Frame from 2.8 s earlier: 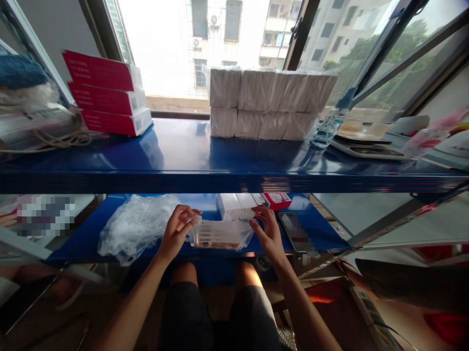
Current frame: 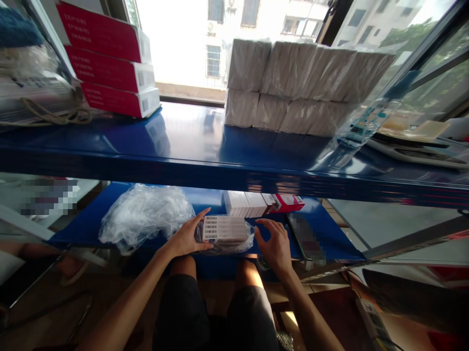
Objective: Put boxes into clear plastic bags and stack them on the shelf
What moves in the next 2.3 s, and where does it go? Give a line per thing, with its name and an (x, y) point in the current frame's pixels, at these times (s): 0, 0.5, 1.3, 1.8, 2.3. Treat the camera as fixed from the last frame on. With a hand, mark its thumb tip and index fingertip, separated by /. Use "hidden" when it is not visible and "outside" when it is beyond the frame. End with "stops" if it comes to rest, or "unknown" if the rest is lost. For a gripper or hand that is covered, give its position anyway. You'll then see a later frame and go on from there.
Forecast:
bunch of small white boxes: (224, 229) (220, 226) (264, 200) stops
clear plastic bag: (228, 245) (228, 245) (228, 245) (237, 232) (204, 209)
left hand: (211, 246)/(210, 208) (209, 244)/(207, 205) (211, 221)/(209, 210) (200, 218)/(202, 218) (171, 208)/(175, 204)
right hand: (255, 228)/(254, 222) (226, 240)/(223, 211) (261, 190)/(262, 186) (263, 229)/(262, 229) (240, 208)/(235, 196)

